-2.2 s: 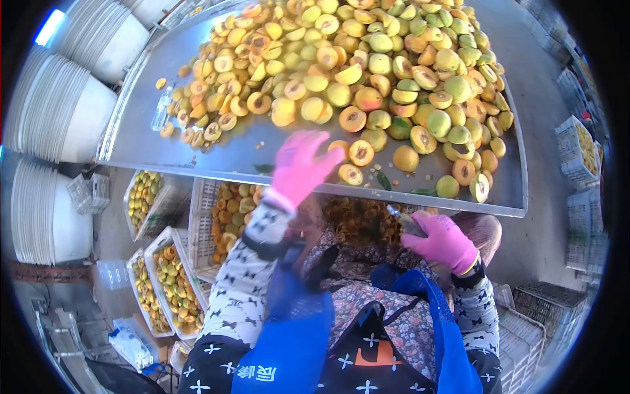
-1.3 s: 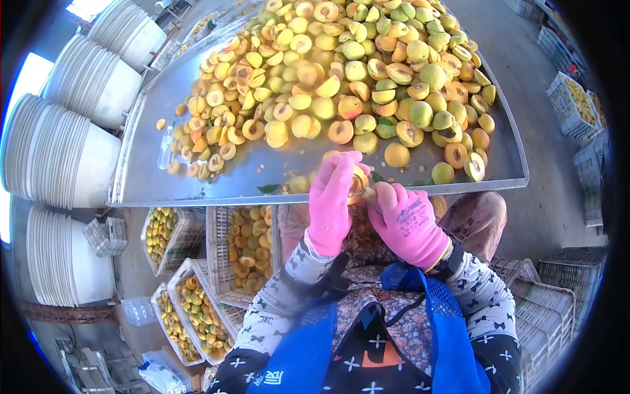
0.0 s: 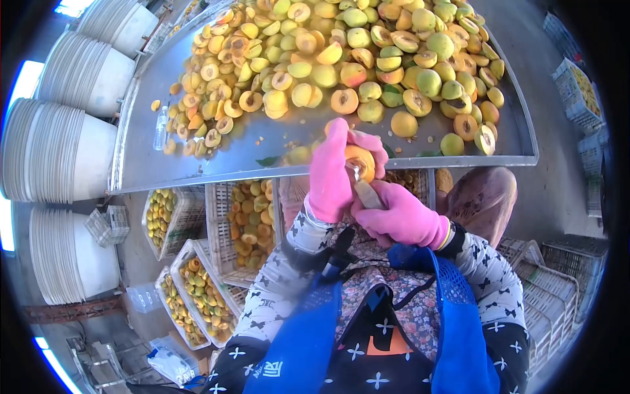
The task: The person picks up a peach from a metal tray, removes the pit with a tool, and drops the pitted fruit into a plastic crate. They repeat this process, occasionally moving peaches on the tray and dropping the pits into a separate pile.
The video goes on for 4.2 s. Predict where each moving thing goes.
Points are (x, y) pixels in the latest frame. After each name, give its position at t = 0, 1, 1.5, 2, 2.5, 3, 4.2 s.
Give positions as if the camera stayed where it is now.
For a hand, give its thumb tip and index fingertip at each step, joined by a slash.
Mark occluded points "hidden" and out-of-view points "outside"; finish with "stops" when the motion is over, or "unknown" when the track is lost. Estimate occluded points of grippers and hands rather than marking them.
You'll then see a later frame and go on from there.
metal pitting tool: (364, 189) (386, 203) (378, 204) (381, 197) (403, 188) (407, 138) (377, 184)
orange-yellow peach half: (358, 164) (326, 203) (297, 220) hidden hidden hidden hidden
yellow peach half: (350, 150) (350, 150) (350, 150) (350, 150) (355, 140) (379, 167) (375, 166)
left hand: (341, 124)/(371, 140) (329, 202)/(337, 183) (298, 219)/(303, 200) (281, 166)/(272, 154) (363, 138)/(360, 126) (376, 155)/(386, 135) (370, 144)/(376, 140)
right hand: (359, 219)/(358, 215) (386, 224)/(387, 220) (378, 223)/(381, 220) (379, 216)/(383, 213) (399, 207)/(400, 201) (394, 163)/(399, 146) (374, 203)/(382, 184)

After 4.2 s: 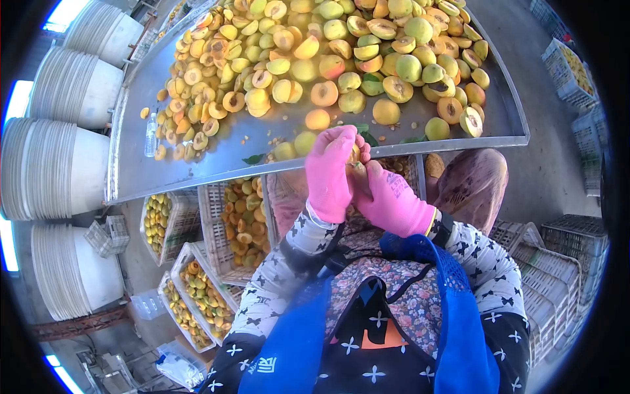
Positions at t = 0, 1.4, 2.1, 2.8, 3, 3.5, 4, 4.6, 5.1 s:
metal pitting tool: (358, 173) (358, 172) (360, 176) (364, 185) (361, 179) (367, 188) (370, 195) (394, 168) (370, 154)
orange peach half: (317, 120) (317, 120) (317, 120) (317, 120) (317, 120) (317, 120) (317, 120) (317, 120) (338, 144)
left hand: (346, 133)/(352, 130) (345, 133)/(345, 118) (361, 137)/(360, 137) (346, 124)/(367, 152) (325, 116)/(358, 135) (331, 122)/(360, 145) (333, 130)/(362, 154) (316, 126)/(301, 109) (308, 117)/(345, 117)
right hand: (356, 193)/(364, 173) (351, 194)/(359, 175) (362, 193)/(365, 177) (362, 217)/(367, 217) (360, 213)/(363, 213) (360, 217)/(364, 216) (368, 225)/(371, 225) (400, 185)/(405, 167) (369, 172)/(375, 144)

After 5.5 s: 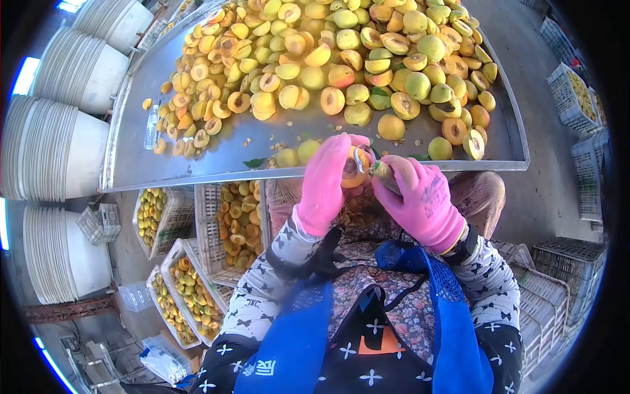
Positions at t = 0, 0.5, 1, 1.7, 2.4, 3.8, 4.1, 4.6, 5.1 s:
metal pitting tool: (380, 171) (372, 182) (363, 197) (370, 223) (382, 193) (367, 180) (390, 149) (398, 156) (380, 150)
orange peach half: (354, 167) (353, 171) (352, 176) (329, 199) hidden hidden hidden hidden hidden
green-yellow peach half: (309, 152) (309, 152) (309, 152) (309, 152) (310, 141) (351, 169) (365, 166) (357, 157) (367, 169)
left hand: (363, 156)/(361, 144) (350, 147)/(356, 138) (341, 140)/(365, 156) (324, 169)/(345, 191) (315, 141)/(312, 126) (343, 146)/(360, 141) (355, 159)/(367, 138) (353, 153)/(356, 127) (367, 162)/(376, 141)
right hand: (376, 186)/(385, 172) (375, 198)/(381, 179) (355, 227)/(360, 219) (371, 252)/(369, 247) (379, 211)/(383, 192) (362, 199)/(370, 185) (372, 173)/(380, 161) (375, 170)/(388, 149) (370, 172)/(378, 142)

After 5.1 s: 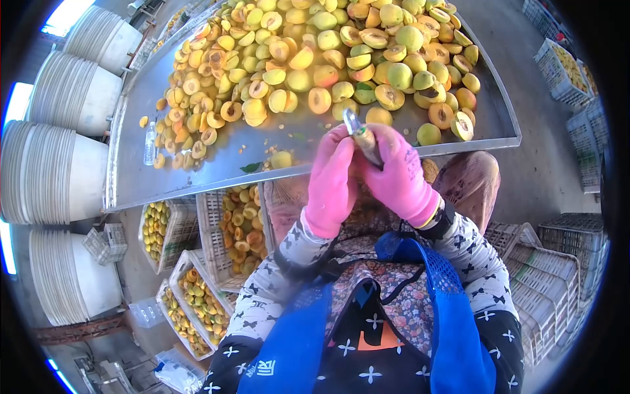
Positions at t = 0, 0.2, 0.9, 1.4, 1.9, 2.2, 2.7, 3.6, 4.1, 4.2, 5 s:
metal pitting tool: (363, 138) (370, 160) (360, 158) (348, 179) (365, 191) (367, 204) (389, 187) (382, 172) (365, 165) (359, 165) (355, 194)
green-yellow peach half: (352, 158) (328, 147) (336, 157) (335, 150) (353, 169) (335, 178) hidden hidden hidden hidden hidden
green-yellow peach half: (282, 160) (282, 160) (282, 160) (282, 160) (282, 160) (282, 160) (274, 156) (322, 140) (332, 153) (333, 153) (341, 165)
left hand: (351, 150)/(358, 129) (324, 139)/(321, 117) (332, 142)/(336, 128) (307, 135)/(331, 129) (343, 137)/(365, 156) (326, 149)/(348, 163) (290, 156)/(275, 158) (308, 136)/(322, 126) (310, 138)/(328, 124) (311, 135)/(330, 122) (324, 129)/(353, 140)
right hand: (357, 160)/(360, 130) (361, 177)/(363, 148) (368, 176)/(366, 155) (343, 209)/(345, 196) (366, 224)/(365, 218) (366, 230)/(363, 226) (393, 204)/(394, 186) (379, 192)/(380, 163) (363, 182)/(366, 155) (359, 181)/(363, 155) (348, 222)/(348, 219)

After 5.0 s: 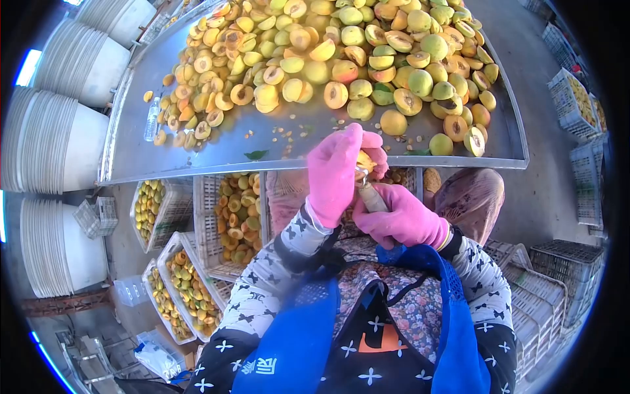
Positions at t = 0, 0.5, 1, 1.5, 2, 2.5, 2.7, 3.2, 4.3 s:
metal pitting tool: (370, 196) (393, 197) (401, 185) (366, 155) (370, 172) (365, 182) (360, 182) (358, 189) (374, 215)
yellow peach half: (292, 90) (292, 90) (296, 91) (322, 139) (347, 161) (356, 170) (355, 166) (351, 165) hidden
left hand: (349, 126)/(375, 141) (265, 188)/(265, 180) (298, 97)/(300, 74) (302, 122)/(324, 104) (349, 143)/(359, 132) (345, 143)/(361, 141) (335, 138)/(356, 144) (335, 131)/(359, 142) (282, 109)/(276, 87)
right hand: (360, 224)/(360, 221) (391, 215)/(401, 213) (392, 202)/(395, 197) (365, 167)/(371, 149) (374, 184)/(378, 165) (364, 201)/(369, 186) (358, 203)/(364, 185) (350, 216)/(350, 211) (374, 233)/(383, 220)

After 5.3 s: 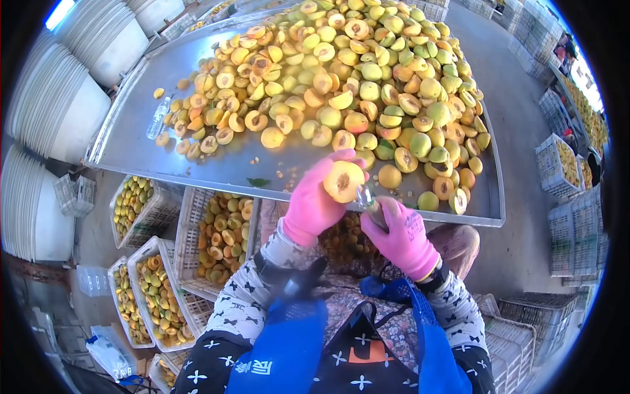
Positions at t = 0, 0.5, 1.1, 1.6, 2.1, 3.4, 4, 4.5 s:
metal pitting tool: (372, 207) (364, 218) (365, 229) (374, 238) (358, 276) (372, 199) (367, 214) (368, 216)
yellow peach half: (343, 181) (359, 204) (364, 207) (369, 218) (371, 215) hidden hidden hidden
yellow peach half: (273, 137) (273, 137) (273, 137) (273, 137) (273, 137) (349, 183) (356, 205) (361, 196)
left hand: (327, 162)/(352, 153) (362, 192)/(367, 177) (355, 174)/(369, 189) (368, 184)/(381, 207) (362, 179)/(382, 202) (335, 165)/(356, 154) (356, 189)/(360, 179) (353, 175)/(363, 169)
right hand: (365, 219)/(375, 205) (364, 229)/(371, 214) (356, 250)/(360, 247) (365, 258)/(367, 258) (359, 300)/(356, 292) (369, 210)/(379, 196) (370, 228)/(376, 214) (359, 236)/(360, 235)

